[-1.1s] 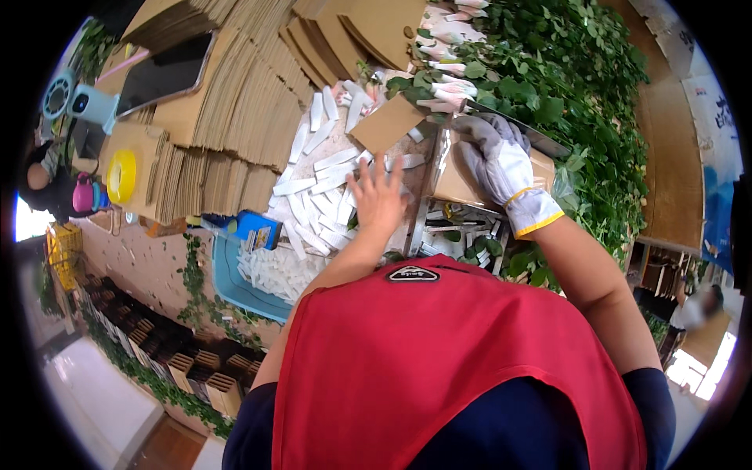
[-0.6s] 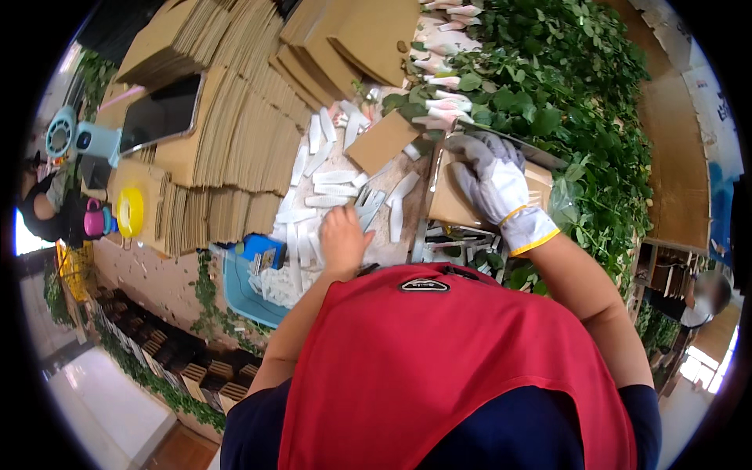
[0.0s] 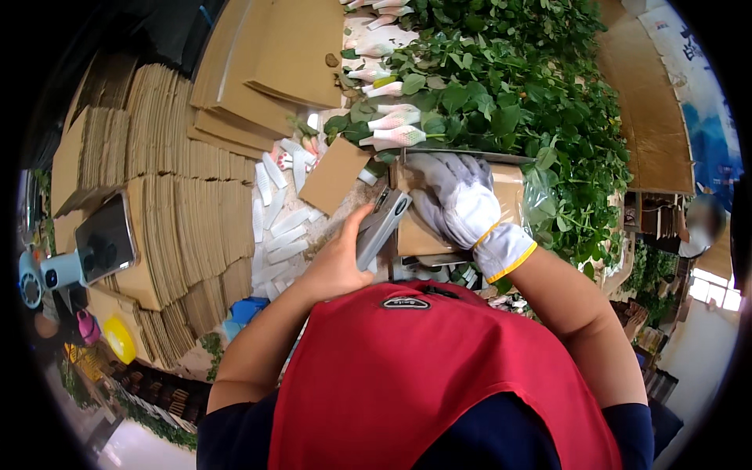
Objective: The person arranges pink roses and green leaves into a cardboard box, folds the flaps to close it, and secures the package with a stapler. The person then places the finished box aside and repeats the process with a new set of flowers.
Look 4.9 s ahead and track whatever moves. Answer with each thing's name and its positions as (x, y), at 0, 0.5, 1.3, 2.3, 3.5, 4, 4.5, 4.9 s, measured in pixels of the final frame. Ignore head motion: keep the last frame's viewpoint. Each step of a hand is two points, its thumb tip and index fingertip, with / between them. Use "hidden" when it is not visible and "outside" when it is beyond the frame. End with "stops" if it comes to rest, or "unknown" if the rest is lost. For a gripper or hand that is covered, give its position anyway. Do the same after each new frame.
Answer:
grey metal stapler: (382, 227) (381, 209) (376, 275) (362, 179) (558, 183) (545, 202) (596, 213) (467, 311)
pile of white foam bud sleeves: (280, 229) (280, 229) (280, 229) (280, 229) (280, 229) (280, 229) (280, 235) (296, 262)
left hand: (368, 271)/(366, 204) (369, 244)/(382, 192) (360, 271)/(363, 243) (345, 186)/(359, 165) (461, 218)/(478, 174) (460, 223)/(479, 183) (310, 218)/(294, 198) (349, 280)/(332, 255)
right hand: (420, 195)/(415, 165) (429, 187)/(415, 167) (438, 166)/(419, 158) (444, 185)/(420, 168) (535, 205)/(531, 152) (539, 221)/(524, 198) (597, 224)/(588, 202) (485, 309)/(472, 287)

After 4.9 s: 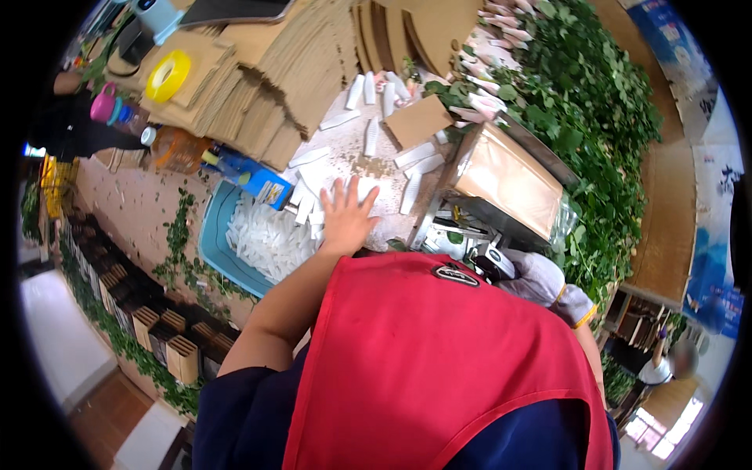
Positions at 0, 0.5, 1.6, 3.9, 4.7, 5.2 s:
grey metal stapler: (495, 261) (405, 211) (396, 192) stops
left hand: (370, 218)/(370, 186) (365, 188)/(339, 152) (290, 190)/(293, 189) (283, 208)/(287, 194) (494, 144)/(510, 132) (446, 117)/(447, 123)
right hand: (496, 285)/(490, 262) (412, 217)/(423, 216) (362, 252)/(365, 264) (281, 197)/(286, 204) (504, 181)/(504, 189) (475, 192)/(479, 151)

